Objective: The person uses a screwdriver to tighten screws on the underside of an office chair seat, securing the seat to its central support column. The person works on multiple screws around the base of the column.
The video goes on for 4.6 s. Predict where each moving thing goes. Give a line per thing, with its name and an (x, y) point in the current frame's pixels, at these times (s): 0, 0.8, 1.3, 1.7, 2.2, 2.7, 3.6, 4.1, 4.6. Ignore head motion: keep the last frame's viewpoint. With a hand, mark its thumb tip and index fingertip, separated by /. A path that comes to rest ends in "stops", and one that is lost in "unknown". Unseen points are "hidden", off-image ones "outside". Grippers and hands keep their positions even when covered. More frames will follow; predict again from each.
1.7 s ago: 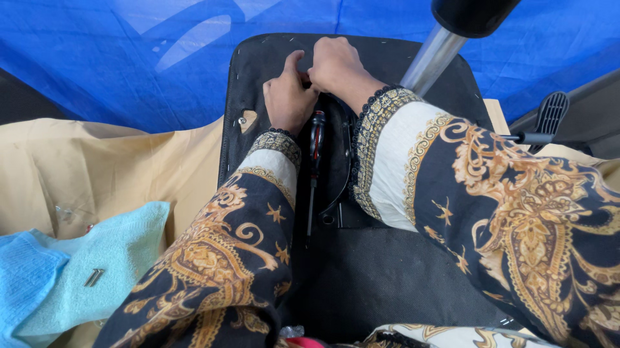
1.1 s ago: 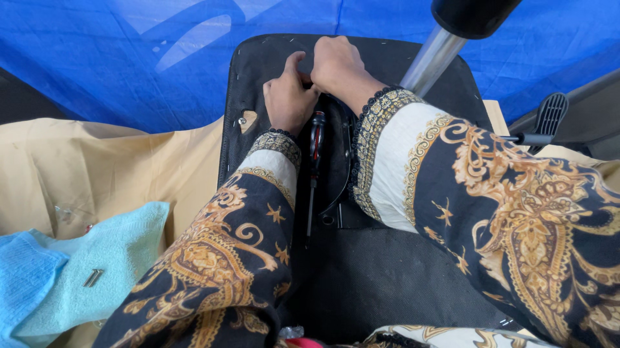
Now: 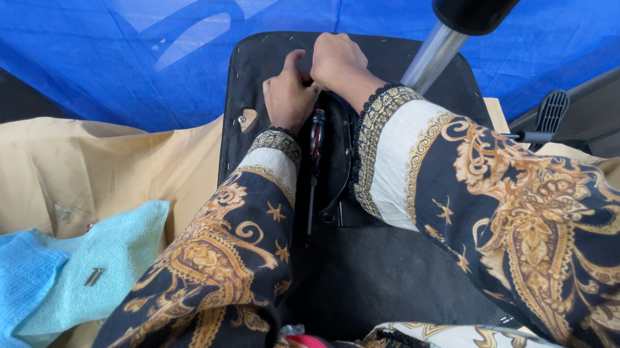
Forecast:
right hand: (316, 80)/(323, 66) (317, 69)/(314, 70) (314, 75)/(317, 55) (318, 80)/(328, 44) (315, 81)/(327, 42) (318, 82)/(323, 63) (310, 73)/(320, 52) (315, 77)/(318, 59) (320, 84)/(323, 70)

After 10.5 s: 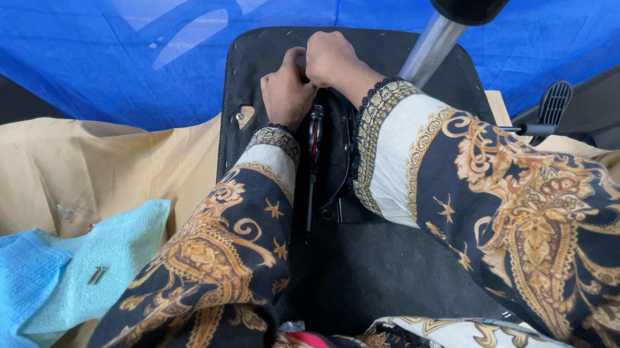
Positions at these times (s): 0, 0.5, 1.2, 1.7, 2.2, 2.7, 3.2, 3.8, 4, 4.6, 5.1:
small screwdriver with red and dark handle: (301, 68) (302, 66) (301, 67) (301, 66) (301, 68) (302, 70) (301, 67) (305, 72) (309, 81) hidden hidden
left hand: (315, 80)/(304, 50) (319, 79)/(304, 52) (317, 78)/(304, 52) (316, 78)/(304, 50) (317, 79)/(302, 49) (316, 79)/(302, 48) (314, 79)/(303, 48) (322, 79)/(306, 55) (320, 86)/(309, 74) (310, 85)/(311, 78) (303, 87)/(295, 68)
right hand: (320, 77)/(318, 66) (318, 75)/(319, 65) (318, 78)/(316, 66) (315, 74)/(317, 58) (318, 73)/(318, 59) (317, 78)/(322, 59) (312, 71)/(319, 60) (317, 69)/(313, 63) (316, 63)/(312, 66) (319, 75)/(322, 63) (318, 68)/(316, 72)

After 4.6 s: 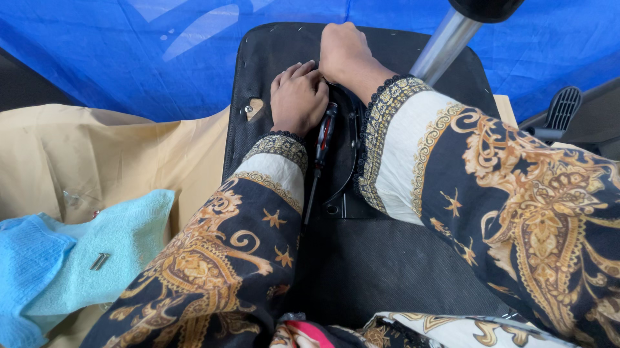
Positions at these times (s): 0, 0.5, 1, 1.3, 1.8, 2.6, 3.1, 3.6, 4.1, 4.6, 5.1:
left hand: (322, 82)/(322, 76) (314, 84)/(307, 64) (316, 84)/(308, 64) (316, 84)/(309, 63) (315, 84)/(308, 63) (316, 84)/(309, 62) (318, 85)/(317, 65) (317, 88)/(317, 72) stops
right hand: (330, 72)/(334, 61) (330, 66)/(328, 69) (319, 70)/(318, 71) (331, 71)/(331, 66) (332, 72)/(323, 70) (324, 72)/(331, 63) (331, 74)/(321, 66) (328, 75)/(336, 65) (333, 79)/(334, 68) (320, 72)/(332, 63) (327, 79)/(330, 72)

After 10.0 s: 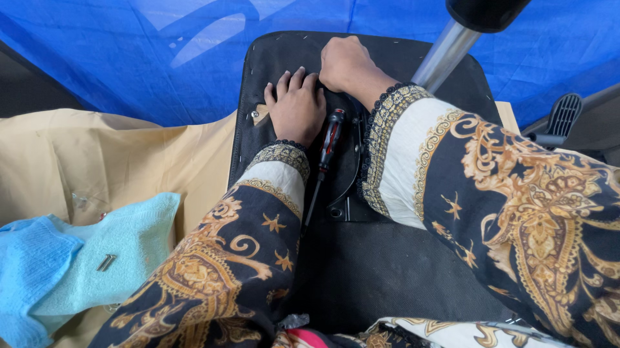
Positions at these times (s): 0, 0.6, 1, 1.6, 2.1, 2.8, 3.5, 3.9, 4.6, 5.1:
right hand: (332, 73)/(326, 72) (332, 73)/(330, 71) (328, 75)/(327, 74) (329, 78)/(328, 74) (334, 78)/(338, 71) (335, 85)/(339, 77) (332, 81)/(330, 79) (334, 77)/(330, 74) (323, 82)/(334, 67) (331, 80)/(331, 71)

